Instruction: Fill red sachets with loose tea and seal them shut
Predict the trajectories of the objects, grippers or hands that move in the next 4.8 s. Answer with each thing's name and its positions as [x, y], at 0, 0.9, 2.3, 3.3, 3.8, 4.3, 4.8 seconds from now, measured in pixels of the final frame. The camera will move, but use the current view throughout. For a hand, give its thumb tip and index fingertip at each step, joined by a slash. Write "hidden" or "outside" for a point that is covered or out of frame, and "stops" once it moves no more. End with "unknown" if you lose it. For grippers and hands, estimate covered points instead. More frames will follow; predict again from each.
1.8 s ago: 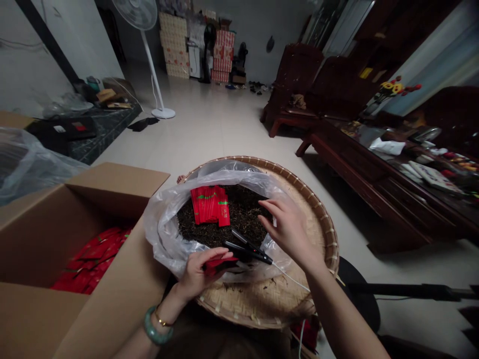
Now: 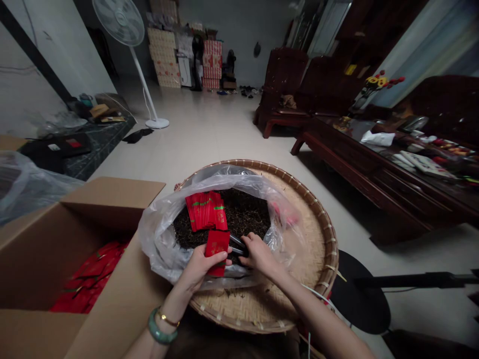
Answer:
red tea sachet with green stripe: [217, 252] [220, 258] [219, 251] [125, 250] hidden hidden hidden
red tea sachet with green stripe: [220, 214] [220, 214] [220, 214] [220, 214] [217, 215] [222, 247] [228, 261]
black handheld heat sealer: [239, 248] [236, 237] [242, 226] [237, 248] stops
left hand: [230, 253]/[227, 247] [234, 262]/[230, 256] [231, 260]/[227, 257] [146, 252]/[146, 229] [192, 235]/[190, 225] [224, 246]/[221, 237] [232, 260]/[227, 246]
right hand: [242, 258]/[240, 244] [235, 244]/[229, 235] [241, 237]/[239, 225] [229, 210]/[225, 216] [227, 219]/[222, 219] [231, 232]/[229, 214] [240, 245]/[232, 234]

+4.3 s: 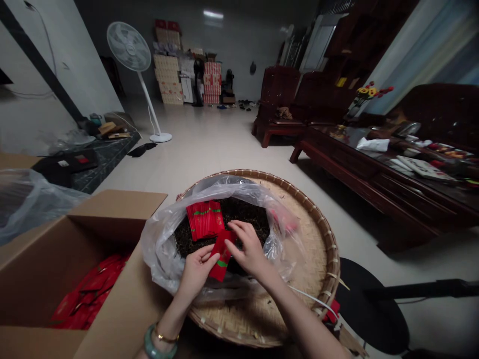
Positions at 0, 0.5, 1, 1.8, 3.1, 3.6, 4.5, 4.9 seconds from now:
red tea sachet with green stripe: [221, 255] [228, 271] [232, 259] [223, 243] [222, 247] [213, 241] stops
left hand: [223, 254]/[220, 245] [231, 268]/[226, 255] [225, 262]/[222, 253] [209, 241]/[209, 235] [218, 257]/[224, 237] [215, 248]/[214, 233] [211, 247]/[207, 233] [212, 246]/[210, 233]
right hand: [230, 240]/[227, 223] [238, 252]/[231, 242] [243, 258]/[240, 252] [233, 238]/[219, 246] [223, 248]/[220, 261] [253, 241]/[240, 229] [252, 218]/[248, 214] [254, 219]/[248, 216]

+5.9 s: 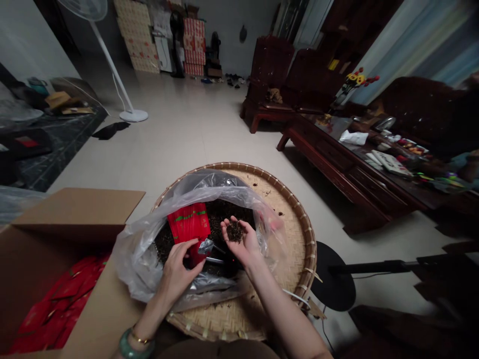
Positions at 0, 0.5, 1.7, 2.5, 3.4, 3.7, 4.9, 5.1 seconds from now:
handful of loose dark tea leaves: [235, 231] [225, 233] [209, 242] hidden hidden hidden hidden hidden
right hand: [238, 222]/[234, 218] [236, 219]/[226, 219] [204, 257]/[204, 225] [213, 245]/[208, 229] [237, 239]/[230, 231] [228, 241]/[222, 233] [214, 245]/[210, 241] [232, 231]/[229, 225]

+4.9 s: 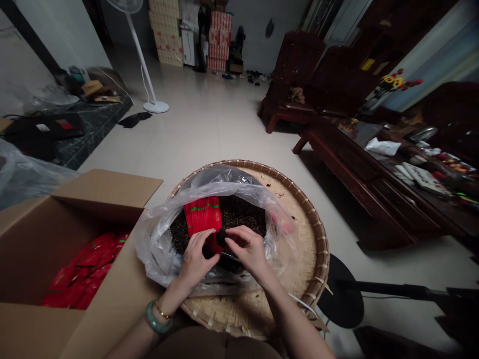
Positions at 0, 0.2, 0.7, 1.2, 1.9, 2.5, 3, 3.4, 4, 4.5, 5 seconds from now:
red tea sachet with green stripe: [215, 243] [212, 244] [212, 245] [212, 249] [221, 259] [225, 261] [222, 262] [220, 271] [212, 256] [216, 262] [219, 259]
black handheld heat sealer: [232, 258] [232, 258] [232, 258] [232, 258] [232, 258] hidden hidden hidden [235, 250] [238, 245] [246, 233]
left hand: [216, 248]/[215, 231] [215, 247]/[213, 232] [217, 250]/[213, 235] [215, 252]/[213, 239] [223, 269]/[224, 249] [232, 277]/[227, 268] [234, 269]/[228, 264] [236, 273]/[228, 268] [225, 258]/[221, 253] [231, 264]/[225, 259] [232, 265]/[224, 263]
right hand: [228, 239]/[224, 234] [246, 227]/[243, 222] [219, 254]/[216, 249] [222, 250]/[219, 248] [234, 241]/[231, 241] [223, 237]/[230, 249] [216, 244]/[220, 246] [213, 245]/[223, 254] [234, 262]/[234, 245] [235, 257]/[233, 243] [241, 242]/[240, 232]

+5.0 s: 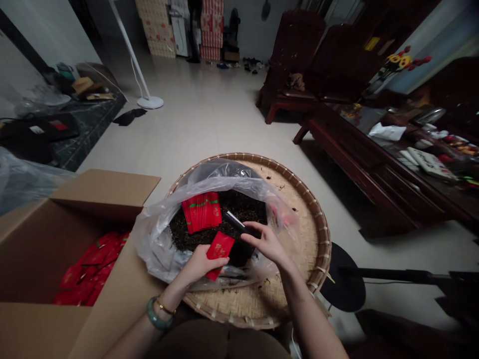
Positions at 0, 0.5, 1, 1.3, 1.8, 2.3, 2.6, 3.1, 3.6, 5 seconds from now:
red tea sachet with green stripe: [219, 254] [216, 256] [217, 258] [218, 259] [217, 256] [220, 257] [220, 255] [218, 258] [147, 244] hidden
red tea sachet with green stripe: hidden hidden hidden hidden hidden hidden hidden [215, 209] [215, 209] [209, 217]
black handheld heat sealer: [242, 228] [236, 238] [234, 239] [234, 242] [237, 236] [236, 237] [242, 230] [234, 241] [248, 230] [234, 251]
left hand: [232, 260]/[225, 258] [231, 257]/[225, 255] [232, 260]/[226, 257] [232, 260]/[226, 258] [232, 259]/[222, 259] [232, 262]/[223, 260] [232, 262]/[221, 261] [232, 262]/[223, 260] [147, 252]/[157, 226] [199, 234]/[192, 222]
right hand: [240, 237]/[239, 226] [235, 248]/[235, 233] [234, 248]/[233, 237] [235, 249]/[233, 240] [238, 248]/[238, 234] [237, 245]/[237, 236] [243, 242]/[245, 227] [236, 247]/[232, 241] [253, 237]/[251, 231] [222, 216]/[218, 216]

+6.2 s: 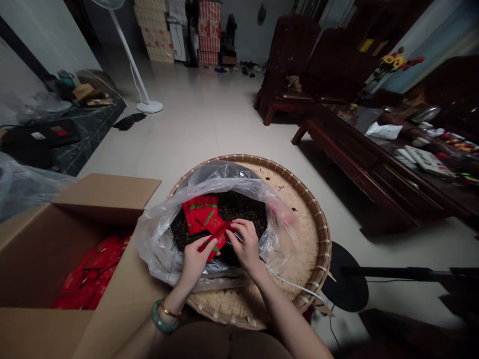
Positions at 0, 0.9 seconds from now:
red tea sachet with green stripe: [216, 240] [234, 248]
right hand: [230, 230]/[227, 227] [236, 242]/[226, 244]

